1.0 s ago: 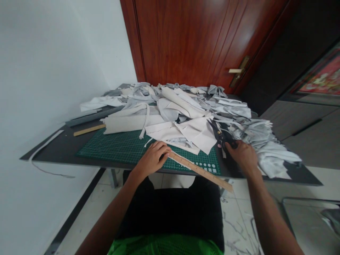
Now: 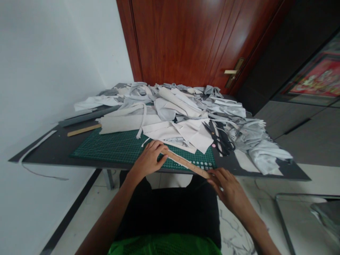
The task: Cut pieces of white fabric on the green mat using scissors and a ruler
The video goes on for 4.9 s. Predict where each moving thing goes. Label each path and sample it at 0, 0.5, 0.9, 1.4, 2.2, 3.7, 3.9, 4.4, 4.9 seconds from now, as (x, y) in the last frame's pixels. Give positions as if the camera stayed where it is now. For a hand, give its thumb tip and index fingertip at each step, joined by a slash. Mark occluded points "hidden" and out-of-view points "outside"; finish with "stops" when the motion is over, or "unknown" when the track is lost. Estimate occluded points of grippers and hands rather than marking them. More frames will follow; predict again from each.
wooden ruler: (191, 166) (210, 159) (243, 158) (240, 157) (211, 151) (177, 144) (178, 146) (187, 149) (180, 152)
narrow white fabric strip: (175, 159) (175, 154) (172, 152) (172, 153) (124, 120) stops
white fabric piece: (173, 140) (173, 140) (173, 140) (173, 140) (173, 140) (176, 148) (175, 143) (176, 144) (178, 146)
left hand: (167, 155)/(169, 150) (167, 154)/(169, 148) (165, 154)/(164, 152) (163, 154)/(162, 155) (152, 145)/(157, 140) (176, 156)/(175, 158) (172, 158)/(174, 159) (167, 150)/(169, 145) (166, 153)/(169, 155)
right hand: (209, 181)/(209, 174) (245, 178)/(243, 170) (261, 185)/(259, 178) (253, 183)/(250, 185) (229, 182)/(224, 171) (200, 154)/(196, 153) (199, 154)/(197, 154) (213, 158)/(208, 156) (204, 160)/(196, 157)

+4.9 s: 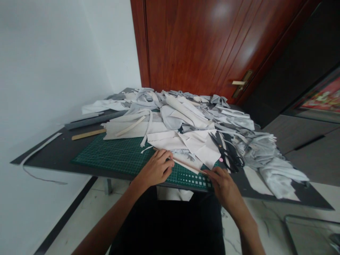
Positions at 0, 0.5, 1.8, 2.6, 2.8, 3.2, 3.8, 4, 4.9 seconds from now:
wooden ruler: (186, 164) (183, 169) (186, 168) (184, 173) (183, 173) (185, 172) (183, 177) stops
left hand: (171, 165)/(174, 168) (170, 161)/(176, 162) (166, 151)/(168, 155) (162, 155)/(167, 159) (163, 161)/(172, 162) (167, 162)/(176, 164) (166, 168)/(175, 168) (169, 171)/(175, 167) (170, 187)/(173, 170)
right hand: (212, 176)/(202, 171) (205, 183)/(195, 177) (205, 183)/(198, 178) (205, 188)/(195, 180) (206, 189)/(195, 180) (206, 189)/(195, 177) (207, 200)/(193, 181) (206, 201)/(193, 182) (203, 201)/(192, 183)

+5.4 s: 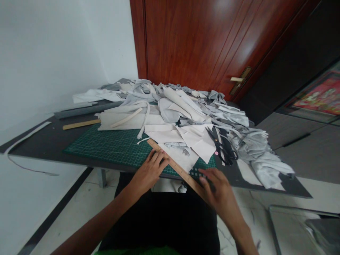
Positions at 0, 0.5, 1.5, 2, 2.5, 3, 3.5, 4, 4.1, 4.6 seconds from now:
pink tailor's chalk: (216, 152) (198, 148) (158, 138) (157, 135) (160, 142) (159, 143) (158, 144) (161, 148) (162, 148) (168, 153)
left hand: (158, 174)/(169, 161) (157, 170)/(170, 161) (162, 167)/(169, 161) (161, 167)/(169, 161) (161, 168)/(170, 160) (161, 169)/(169, 161) (161, 171)/(170, 162) (159, 171)/(170, 162) (159, 171)/(170, 162) (157, 174)/(170, 162)
right hand: (204, 176)/(199, 169) (216, 153)/(216, 154) (160, 139)/(161, 143) (157, 136)/(160, 141) (159, 141)/(163, 146) (159, 144)/(161, 147) (159, 144)/(161, 148) (160, 149)/(164, 151) (161, 150)/(165, 152) (166, 153)/(170, 155)

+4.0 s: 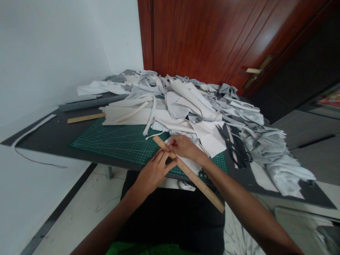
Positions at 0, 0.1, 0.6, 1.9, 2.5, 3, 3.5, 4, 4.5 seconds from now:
black scissors: (233, 147) (233, 147) (233, 147) (233, 147) (233, 147) (232, 146) (232, 147) (239, 147) (279, 175)
pink tailor's chalk: (169, 147) (169, 147) (176, 152) (197, 174) (225, 137) (229, 135) stops
right hand: (167, 147)/(170, 149) (167, 148)/(171, 150) (173, 152)/(177, 154) (194, 172)/(199, 177) (222, 138)/(222, 141) (231, 148)/(235, 144) (237, 154)/(244, 152) (247, 159)/(254, 161) (277, 191)/(270, 195)

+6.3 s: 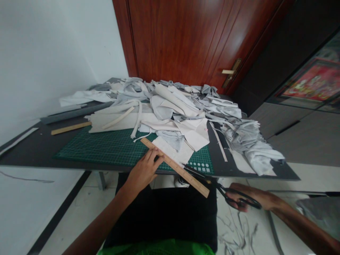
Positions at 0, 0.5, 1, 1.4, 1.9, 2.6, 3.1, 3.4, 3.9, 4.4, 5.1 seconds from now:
black scissors: (220, 187) (218, 192) (217, 191) (217, 190) (216, 190) stops
right hand: (225, 194)/(237, 207) (226, 197)/(233, 210) (224, 198)/(238, 210) (226, 198)/(237, 212) (224, 191)/(235, 210) (216, 196)/(230, 208) (217, 193)/(235, 205) (218, 195)/(233, 206) (214, 194)/(227, 204) (216, 192)/(231, 202) (214, 193)/(230, 203)

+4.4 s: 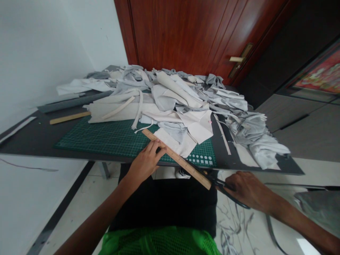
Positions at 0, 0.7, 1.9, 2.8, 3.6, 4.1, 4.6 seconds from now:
right hand: (218, 185)/(232, 194) (216, 185)/(232, 195) (221, 189)/(239, 205) (220, 190)/(235, 204) stops

